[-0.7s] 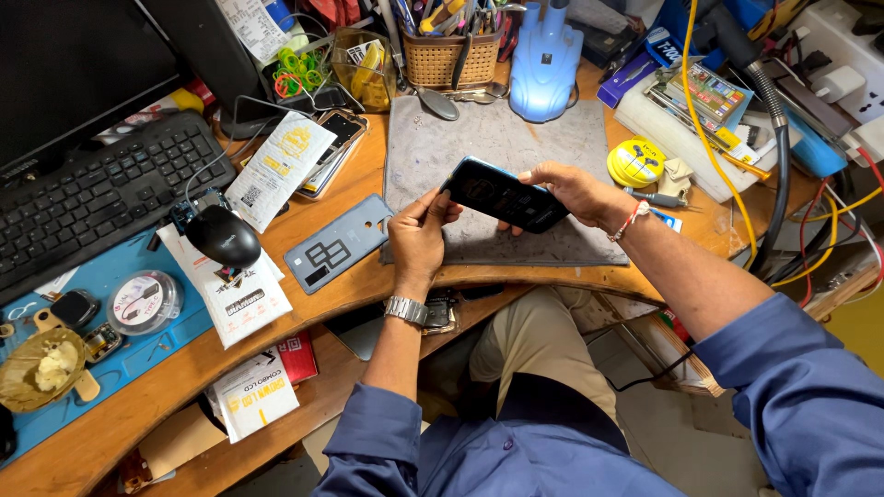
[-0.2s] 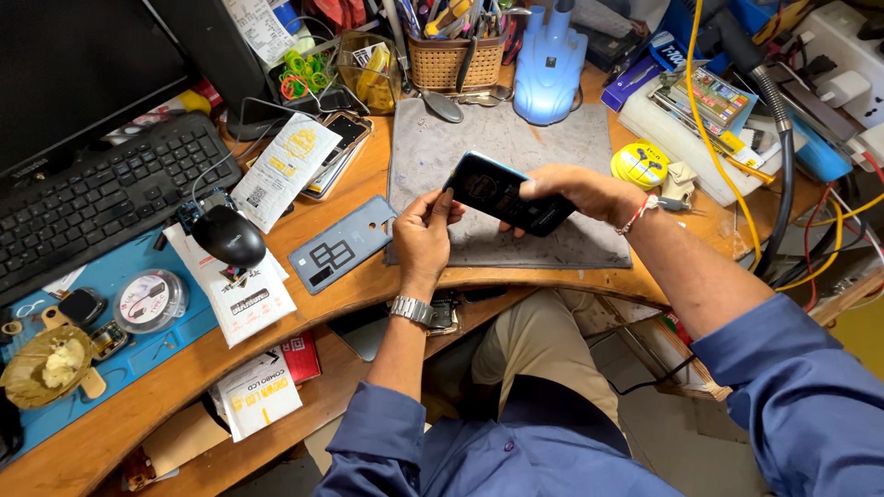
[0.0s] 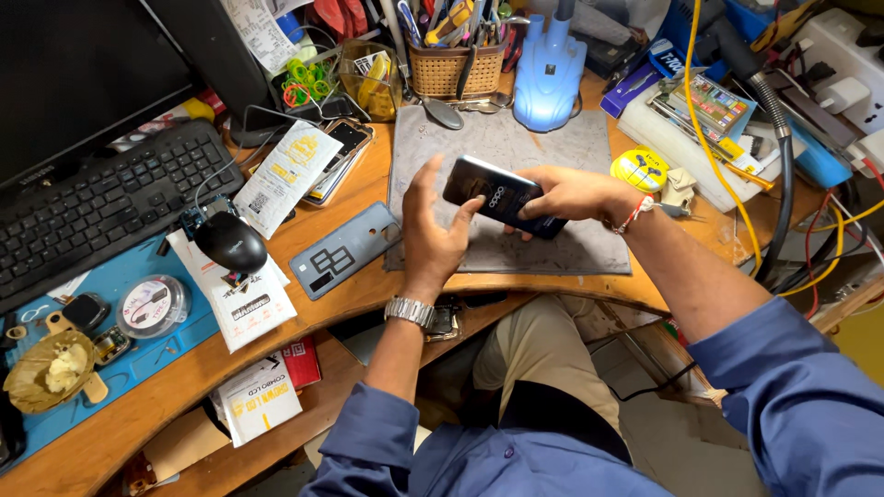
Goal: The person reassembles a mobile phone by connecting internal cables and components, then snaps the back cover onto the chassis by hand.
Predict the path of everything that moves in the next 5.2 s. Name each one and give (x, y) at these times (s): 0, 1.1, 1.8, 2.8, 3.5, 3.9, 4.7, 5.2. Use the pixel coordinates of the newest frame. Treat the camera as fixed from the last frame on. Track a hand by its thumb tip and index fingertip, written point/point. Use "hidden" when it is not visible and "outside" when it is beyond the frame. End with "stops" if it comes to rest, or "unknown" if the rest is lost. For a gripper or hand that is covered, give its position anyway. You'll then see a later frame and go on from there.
black smartphone with blue frame: (504, 197) (532, 193) (504, 196) (492, 189) (486, 205) (491, 204) (502, 204) (503, 206)
left hand: (474, 199)/(444, 166) (495, 202)/(500, 178) (490, 202)/(502, 177) (473, 189)/(462, 171) (469, 209)/(456, 203) (474, 203)/(476, 198) (467, 212)/(455, 202) (470, 213)/(456, 208)
right hand: (521, 216)/(500, 205) (551, 195)/(554, 187) (515, 201)/(525, 180) (511, 196)/(517, 178) (500, 205)/(500, 199) (500, 203)/(499, 198) (542, 196)/(547, 184) (545, 198)/(547, 185)

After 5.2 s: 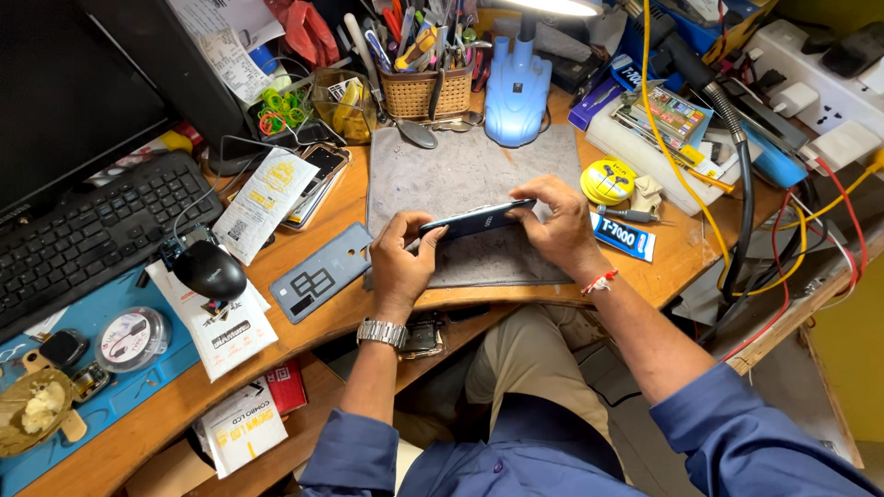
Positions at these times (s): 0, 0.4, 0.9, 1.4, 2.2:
black smartphone with blue frame: (474, 221) (470, 223) (471, 261) (452, 217) (447, 220)
left hand: (442, 229)/(428, 225) (439, 233)/(426, 231) (447, 267)/(436, 259) (409, 232)/(410, 236) (413, 233)/(400, 229)
right hand: (514, 211)/(515, 198) (515, 213)/(513, 206) (499, 255)/(493, 243) (424, 208)/(409, 163) (366, 163)/(317, 71)

